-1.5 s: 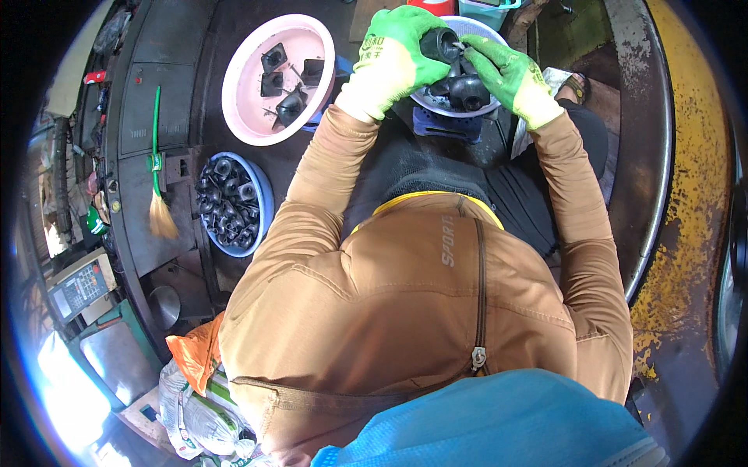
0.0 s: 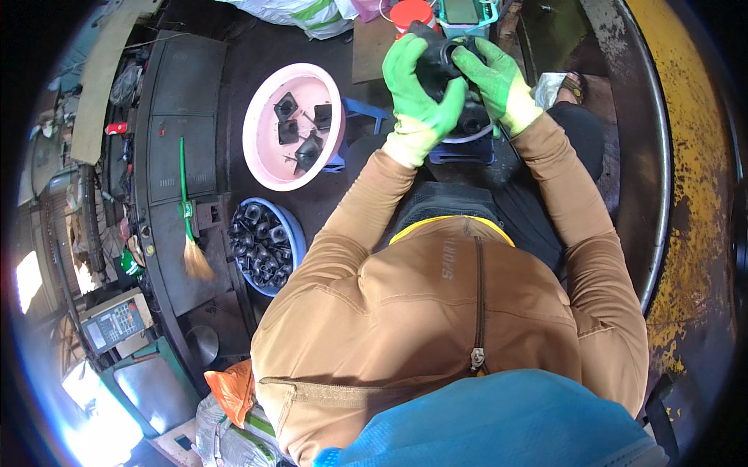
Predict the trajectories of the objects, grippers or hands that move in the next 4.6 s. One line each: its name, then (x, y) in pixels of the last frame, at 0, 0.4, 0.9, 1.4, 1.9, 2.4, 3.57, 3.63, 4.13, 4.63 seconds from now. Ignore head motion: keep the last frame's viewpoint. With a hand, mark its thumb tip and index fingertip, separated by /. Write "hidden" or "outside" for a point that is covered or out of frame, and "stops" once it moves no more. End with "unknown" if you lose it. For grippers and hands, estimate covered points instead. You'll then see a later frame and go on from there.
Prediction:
black rubber boot with square flange: (437, 61) (430, 97) (409, 85) (407, 69) (419, 61) (379, 72) (333, 242) (339, 244) hidden hidden
thin trimming tool with green handle: hidden hidden (498, 136) (446, 76) (487, 147) (499, 81) hidden hidden hidden hidden
left hand: (459, 87)/(419, 44) (390, 70)/(435, 60) (376, 70)/(404, 46) (389, 67)/(393, 24) (429, 75)/(399, 12) (343, 74)/(362, 46) (338, 242)/(327, 244) (345, 247)/(334, 248) (255, 249)/(242, 252) (382, 173)/(379, 130)
right hand: (456, 54)/(449, 54) (458, 76)/(448, 55) (453, 85)/(442, 69) (447, 83)/(438, 79) (456, 78)/(439, 97) (504, 39)/(484, 48) (449, 42)/(444, 55) (472, 39)/(467, 52) (519, 60)/(515, 73) (420, 115)/(407, 109)

